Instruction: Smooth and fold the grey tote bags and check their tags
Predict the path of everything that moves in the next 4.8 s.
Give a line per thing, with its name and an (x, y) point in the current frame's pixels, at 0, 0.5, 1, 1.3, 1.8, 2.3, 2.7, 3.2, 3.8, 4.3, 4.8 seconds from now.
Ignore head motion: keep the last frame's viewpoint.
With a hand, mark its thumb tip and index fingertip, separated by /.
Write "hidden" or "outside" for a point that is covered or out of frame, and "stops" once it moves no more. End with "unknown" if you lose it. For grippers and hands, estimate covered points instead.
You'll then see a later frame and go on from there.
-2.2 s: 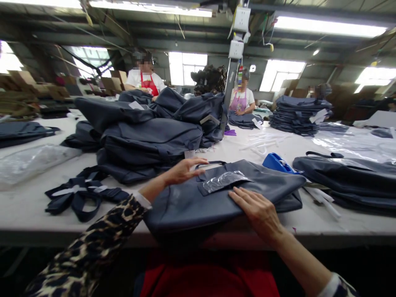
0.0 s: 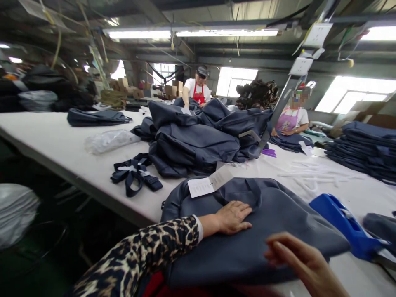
grey tote bag: (251, 227) (246, 223) (246, 223) (246, 223) (246, 223) (246, 223) (250, 227) (253, 226) (245, 230) (236, 229) (229, 222)
black and white hang tags: (209, 183) (203, 191) (202, 195) (204, 197) (205, 192) (217, 190) (213, 202) (216, 206) (216, 203) (218, 202) (216, 198)
left hand: (252, 227)/(253, 211) (233, 237)/(233, 236) (202, 184)/(199, 180) (204, 192)/(202, 181) (206, 185)/(203, 182) (213, 187)/(212, 193) (212, 195)/(206, 195) (220, 202)/(216, 202) (223, 228)/(231, 211) (225, 231)/(233, 214) (224, 226)/(232, 213)
right hand: (270, 243)/(262, 246) (215, 187)/(210, 182) (215, 193)/(205, 184) (209, 199)/(207, 185) (212, 197)/(207, 188) (213, 192)/(214, 188) (234, 203)/(233, 196) (223, 217)/(217, 209) (228, 228)/(224, 215) (265, 285)/(259, 283) (254, 241)/(249, 239)

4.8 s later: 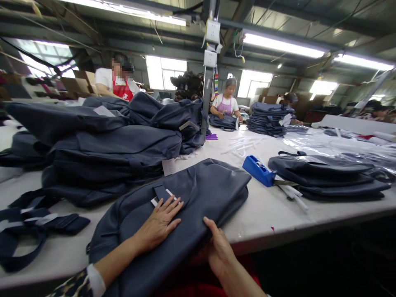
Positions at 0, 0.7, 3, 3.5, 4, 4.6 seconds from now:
grey tote bag: (176, 214) (242, 158) hidden hidden hidden hidden
grey tote bag: (118, 151) (118, 151) (158, 169) (191, 206) (225, 195) (224, 191)
left hand: (180, 219)/(185, 203) (236, 146)/(229, 137) (186, 153)/(183, 154) (171, 170)/(165, 166) (215, 207)/(224, 212) (175, 199)/(175, 189)
right hand: (205, 216)/(203, 217) (261, 121)/(258, 120) unknown

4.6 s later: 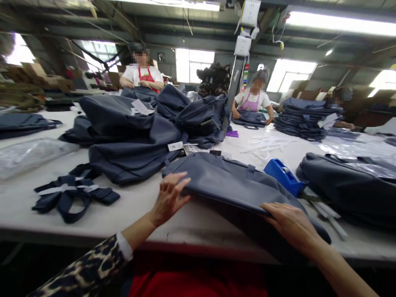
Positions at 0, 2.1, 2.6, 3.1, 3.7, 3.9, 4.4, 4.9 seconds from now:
grey tote bag: (241, 194) (226, 180) (223, 180) (224, 184) (223, 188) (222, 188) (224, 187) (227, 189)
right hand: (263, 214)/(258, 210) (226, 210)/(230, 196) (225, 203)/(225, 203) (233, 221)/(229, 215) (251, 217)/(240, 208) (290, 220)/(275, 208) (285, 228)/(272, 211) (248, 206)/(253, 209)

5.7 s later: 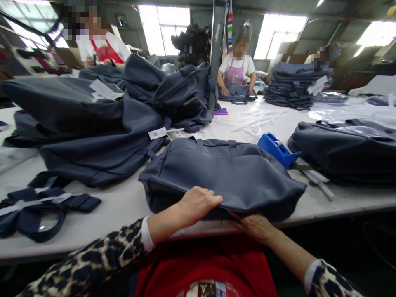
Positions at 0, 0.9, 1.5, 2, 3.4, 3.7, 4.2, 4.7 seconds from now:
grey tote bag: (220, 177) (211, 180) (218, 178) (239, 179) (199, 187) (205, 185) (210, 179) (207, 176)
left hand: (213, 203)/(214, 204) (205, 213)/(210, 212) (208, 207)/(217, 201) (187, 195)/(199, 176) (254, 208)/(261, 188) (263, 223)/(268, 190) (251, 210)/(273, 204) (252, 209)/(272, 203)
right hand: (232, 221)/(223, 208) (288, 206)/(279, 200) (269, 219)/(271, 207) (248, 185)/(238, 181) (312, 211)/(322, 196) (303, 206)/(300, 193) (311, 195)/(294, 189) (289, 177)/(280, 185)

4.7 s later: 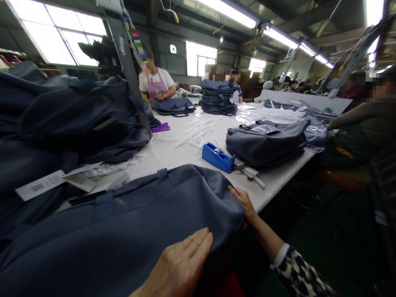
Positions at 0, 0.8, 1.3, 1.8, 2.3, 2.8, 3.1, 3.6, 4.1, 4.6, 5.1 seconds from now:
grey tote bag: (130, 235) (128, 249) (129, 250) (121, 258) (114, 245) (121, 238) (117, 242) (117, 242) (117, 236) (120, 231) (120, 232)
left hand: (195, 256)/(214, 235) (223, 284)/(229, 261) (219, 278)/(232, 254) (219, 277)/(232, 253) (214, 256)/(220, 236) (207, 254)/(221, 239) (199, 243)/(216, 229) (200, 238)/(213, 228) (213, 213)/(223, 197) (217, 228)/(227, 217) (219, 233)/(231, 221)
right hand: (228, 187)/(226, 195) (242, 208)/(237, 195) (236, 201)/(237, 204) (220, 194)/(229, 202) (213, 176)/(221, 188) (222, 191)/(230, 200) (237, 185)/(233, 195) (226, 213)/(231, 200) (222, 212)/(224, 198) (223, 205)/(220, 196) (227, 201)/(226, 202)

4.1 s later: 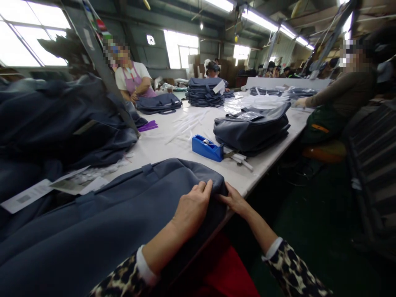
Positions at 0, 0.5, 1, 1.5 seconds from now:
left hand: (204, 196)/(212, 181) (210, 208)/(218, 198) (211, 212)/(221, 200) (217, 216)/(223, 206)
right hand: (213, 194)/(215, 183) (215, 189)/(212, 181) (218, 185)/(218, 186) (214, 181)/(219, 183)

